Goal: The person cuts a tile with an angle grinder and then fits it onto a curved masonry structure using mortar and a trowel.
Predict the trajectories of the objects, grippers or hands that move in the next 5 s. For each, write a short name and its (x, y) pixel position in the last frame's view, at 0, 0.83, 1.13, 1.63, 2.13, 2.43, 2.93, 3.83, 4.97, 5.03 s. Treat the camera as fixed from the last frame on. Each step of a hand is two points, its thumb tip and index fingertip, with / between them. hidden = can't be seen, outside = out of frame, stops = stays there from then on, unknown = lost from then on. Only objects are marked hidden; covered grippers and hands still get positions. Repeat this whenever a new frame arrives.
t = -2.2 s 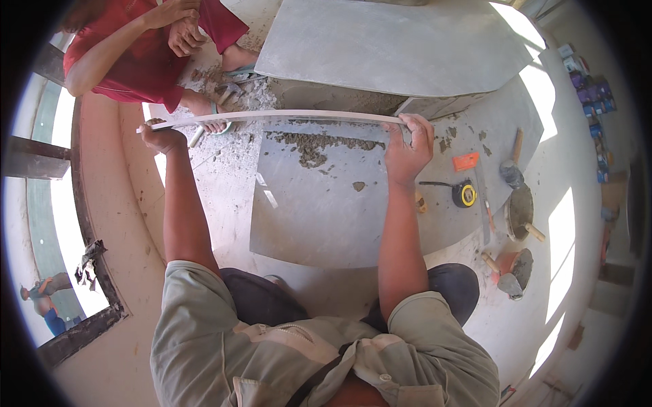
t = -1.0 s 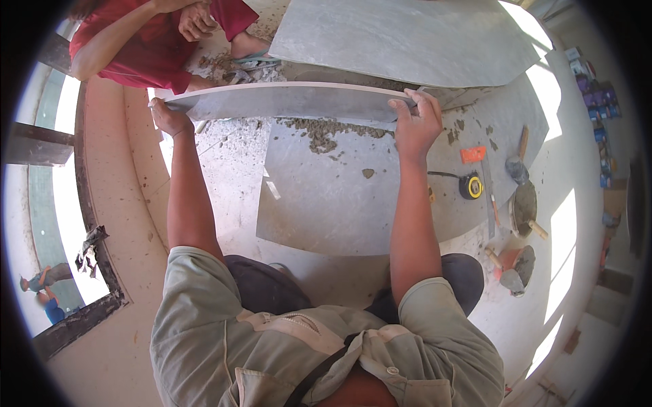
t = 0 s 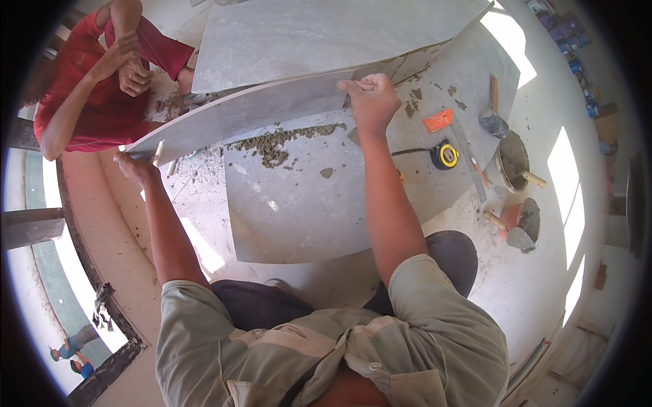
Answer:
long grey tile strip: (241, 114) (241, 114) (236, 115) (233, 118) (228, 120) (226, 118) (229, 118) stops
left hand: (115, 157)/(125, 147) (153, 138)/(170, 135) (161, 125)/(178, 118) (180, 114)/(181, 153) (246, 99)/(193, 142) (311, 94)/(231, 124) (313, 91)/(235, 127) (315, 96)/(233, 124) (169, 125)/(175, 136) (169, 123)/(177, 131)
right hand: (343, 81)/(361, 83) (340, 82)/(361, 80) (340, 84)/(361, 83) (341, 83)/(362, 84) (342, 83)/(363, 84) (340, 83)/(362, 84) (342, 85)/(361, 86) (345, 88)/(359, 93) (345, 92)/(364, 98) (346, 98)/(364, 102)

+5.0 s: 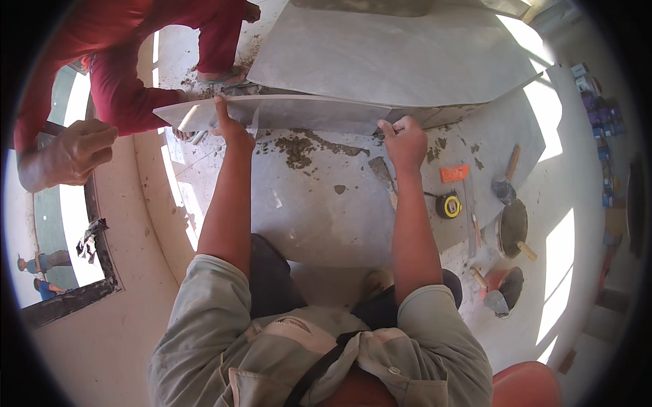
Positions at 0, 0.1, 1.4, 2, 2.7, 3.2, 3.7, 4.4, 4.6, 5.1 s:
long grey tile strip: (273, 112) (274, 109) (289, 112) (271, 133) (255, 134) (218, 152) (210, 164) (189, 185) (193, 183) (186, 185)
putty knife with wooden handle: (387, 182) (387, 182) (387, 182) (387, 182) (382, 175) (363, 157) (365, 137) (342, 143) (323, 134) (327, 139)
left hand: (216, 98)/(216, 109) (216, 96)/(218, 105) (213, 91)/(232, 91) (210, 101)/(226, 96) (184, 116)/(207, 96) (150, 127)/(165, 112) (133, 141)/(148, 120) (112, 160)/(128, 132) stops
right hand: (381, 122)/(396, 133) (380, 129)/(394, 137) (361, 152)/(374, 155) (371, 184)/(373, 173) (385, 182)/(399, 178) (363, 159)/(359, 166) (365, 135)/(356, 141) (349, 131)/(340, 139) (335, 130)/(329, 139) (339, 134)/(331, 144)

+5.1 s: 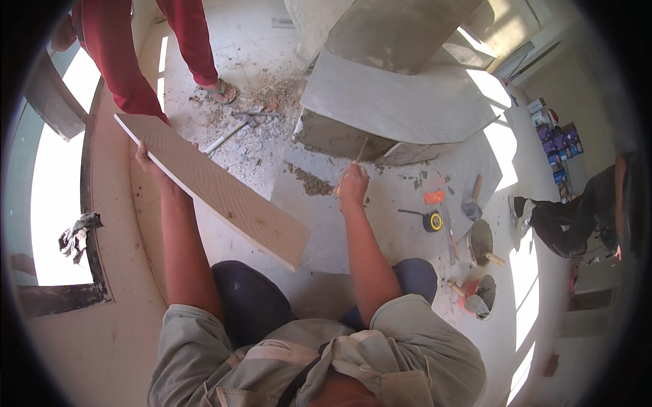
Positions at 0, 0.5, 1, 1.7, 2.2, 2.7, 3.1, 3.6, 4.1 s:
long grey tile strip: (212, 188) (217, 175) (225, 178) (243, 193) (246, 195) (240, 196) (236, 194) (242, 192) (251, 189)
putty knife with wooden handle: (359, 160) (366, 155) (353, 154) (369, 157) (334, 156) (328, 153) (330, 161) (351, 160) (337, 164)
left hand: (144, 141)/(158, 121) (153, 137)/(169, 123) (160, 134)/(177, 121) (188, 117)/(219, 107) (197, 112)/(227, 100) (202, 113)/(231, 96) (194, 116)/(223, 95) (203, 110)/(231, 101) (217, 107)/(240, 98)
right hand: (355, 160)/(347, 169) (360, 155)/(349, 161) (350, 155)/(342, 161) (356, 159)/(346, 166) (332, 159)/(323, 167) (333, 156)/(323, 162) (330, 162)/(321, 167) (343, 163)/(335, 169) (336, 166)/(326, 171)

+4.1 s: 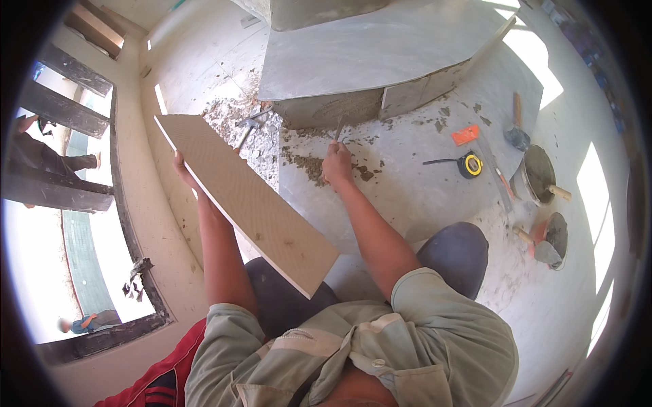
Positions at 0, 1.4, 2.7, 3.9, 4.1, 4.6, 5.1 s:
long grey tile strip: (244, 201) (242, 200) (246, 194) (271, 167) (278, 151) (289, 129) (285, 128)
putty knife with wooden handle: (337, 138) (330, 147) (329, 146) (415, 151) (401, 163) (402, 136) (390, 131)
left hand: (179, 151)/(201, 129) (174, 157)/(197, 135) (175, 152)/(199, 135) (193, 145)/(207, 123) (201, 140)/(217, 118) (219, 130)/(230, 140) (226, 125)/(231, 150)
right hand: (336, 141)/(331, 149) (330, 149)/(326, 155) (329, 145)/(324, 158) (403, 141)/(401, 150) (402, 140)/(401, 146) (383, 122)/(395, 131) (371, 127)/(386, 131)

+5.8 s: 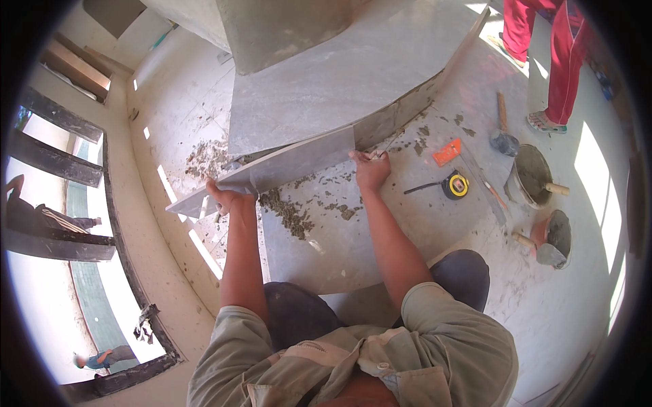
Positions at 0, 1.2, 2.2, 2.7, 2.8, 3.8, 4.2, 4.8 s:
putty knife with wooden handle: (375, 155) (384, 149) (386, 149) (386, 149) (384, 148) (381, 146) (405, 144) (406, 204)
left hand: (211, 176)/(224, 173) (209, 176)/(221, 183) (226, 169)/(222, 199) (329, 144)/(266, 177) (331, 143)/(269, 177) (347, 141)/(277, 168) (351, 138)/(280, 165) (352, 138)/(282, 166)
right hand: (353, 153)/(370, 155) (355, 150)/(378, 148) (360, 148)/(381, 147) (358, 149)/(379, 146) (358, 149)/(379, 146) (354, 147)/(372, 151) (392, 156)/(407, 151) (448, 176)/(453, 166)

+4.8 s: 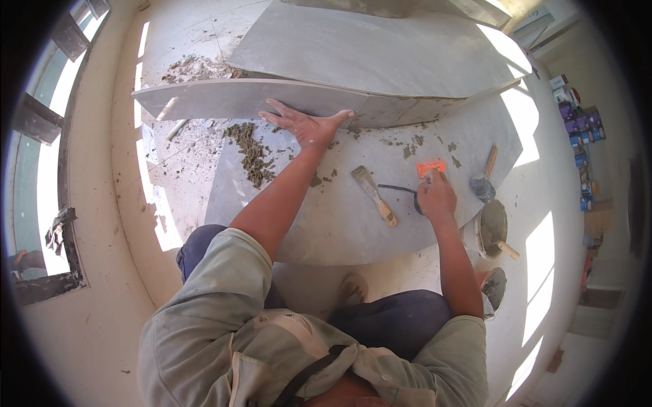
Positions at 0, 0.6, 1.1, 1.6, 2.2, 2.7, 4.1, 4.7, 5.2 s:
long grey tile strip: (250, 100) (253, 99) (243, 102) (246, 103) (242, 104) (249, 102) (249, 97) (275, 97) (270, 99)
orange pencil: (460, 231) (462, 232) (419, 110) (324, 128) (324, 124) (308, 123) (304, 101) (381, 98) (382, 98)
left hand: (351, 111)/(269, 105) (353, 113)/(269, 102) (353, 116)/(270, 106) (334, 117)/(280, 107) (327, 115)/(281, 105) (322, 114)/(277, 106) (202, 95)/(174, 87) stops
right hand: (423, 189)/(431, 183) (461, 221)/(469, 219) (451, 114)/(444, 116) (320, 125)/(320, 115) (322, 121)/(319, 108) (299, 127)/(298, 118) (301, 108)/(300, 102) (357, 102)/(368, 88) (355, 104)/(373, 87)

